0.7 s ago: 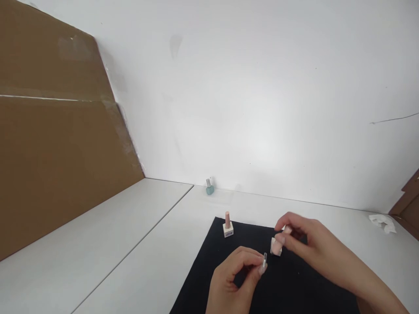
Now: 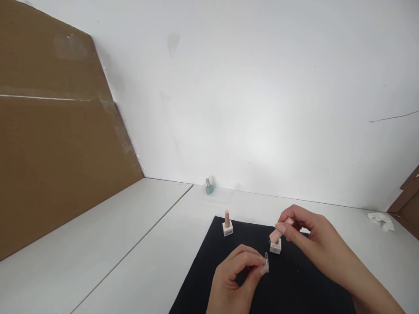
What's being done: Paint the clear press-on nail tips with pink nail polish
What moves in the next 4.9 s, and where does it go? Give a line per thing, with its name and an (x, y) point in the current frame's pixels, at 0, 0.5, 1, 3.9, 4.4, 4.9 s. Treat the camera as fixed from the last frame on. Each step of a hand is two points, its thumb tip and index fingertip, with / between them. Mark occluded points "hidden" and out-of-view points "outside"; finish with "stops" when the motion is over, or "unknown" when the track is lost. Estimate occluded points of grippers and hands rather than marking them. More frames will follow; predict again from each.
pink nail polish brush cap: (281, 230) (283, 237) (282, 240) hidden hidden (300, 238)
right hand: (275, 224)/(280, 236) (273, 230)/(280, 243) (273, 232)/(280, 246) unknown

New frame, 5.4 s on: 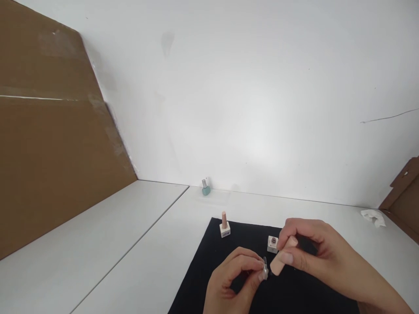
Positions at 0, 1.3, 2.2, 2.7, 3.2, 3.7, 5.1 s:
pink nail polish brush cap: (283, 256) (278, 236) (285, 238) (326, 210) (381, 227) hidden outside
clear nail tip on small metal stand: (265, 268) (267, 267) (270, 272) (268, 272) outside outside hidden
left hand: (261, 269)/(267, 277) (260, 269)/(266, 278) (261, 271)/(270, 282) (268, 273)/(266, 278) outside outside unknown
right hand: (273, 251)/(281, 259) (271, 230)/(278, 245) (273, 226)/(281, 246) (323, 199)/(324, 215) unknown

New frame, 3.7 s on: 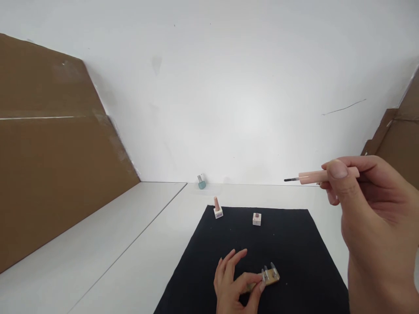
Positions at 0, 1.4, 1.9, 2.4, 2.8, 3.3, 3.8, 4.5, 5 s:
pink nail polish brush cap: (325, 176) (291, 178) (291, 179) (286, 180) (283, 183) (277, 186) (264, 218) (263, 249) (261, 249)
right hand: (326, 163)/(326, 174) (291, 168)/(291, 179) (291, 169)/(291, 178) (286, 171)/(287, 182) (282, 173)/(284, 182) (275, 177)/(277, 190) (258, 209)/(265, 224) (258, 236)/(267, 255) (257, 241)/(264, 254)

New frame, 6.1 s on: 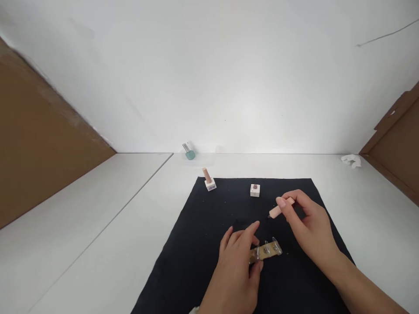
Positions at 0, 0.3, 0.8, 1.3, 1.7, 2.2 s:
left hand: (247, 259)/(262, 224) (247, 255)/(263, 228) (249, 250)/(263, 224) (249, 255)/(259, 225) (248, 253)/(262, 224) (247, 244)/(262, 224)

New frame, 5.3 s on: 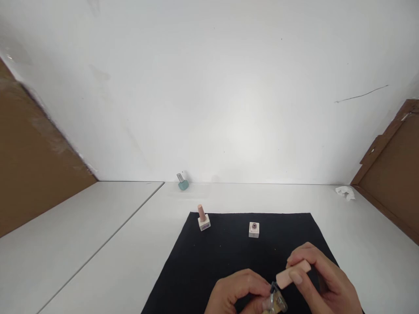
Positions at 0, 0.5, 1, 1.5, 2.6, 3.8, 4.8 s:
pink nail polish brush cap: (292, 274) (293, 269) (294, 259) (296, 256) (296, 268) (294, 257) (298, 265)
right hand: (294, 263)/(294, 271) (293, 256)/(292, 265) (293, 249)/(294, 258) (292, 245)/(293, 257) (292, 250)/(294, 265) (289, 246)/(291, 263) (294, 250)/(295, 264)

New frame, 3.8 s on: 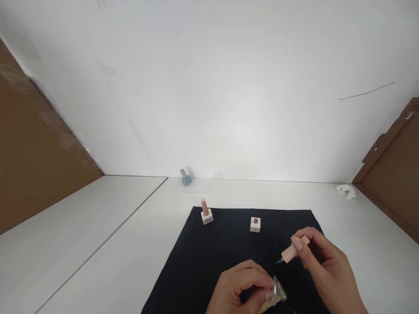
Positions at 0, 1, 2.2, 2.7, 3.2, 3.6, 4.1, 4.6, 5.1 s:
pink nail polish brush cap: (295, 249) (298, 256) (301, 241) (301, 242) (299, 245) (299, 248) stops
clear nail tip on small metal stand: (275, 287) (272, 283) hidden (268, 311) (253, 306) (253, 306) (250, 304) (249, 307) (248, 302)
right hand: (290, 238)/(292, 255) (295, 242)/(296, 255) (300, 233)/(300, 241) (303, 231)/(300, 239) (300, 232)/(298, 244) (299, 234)/(296, 248) stops

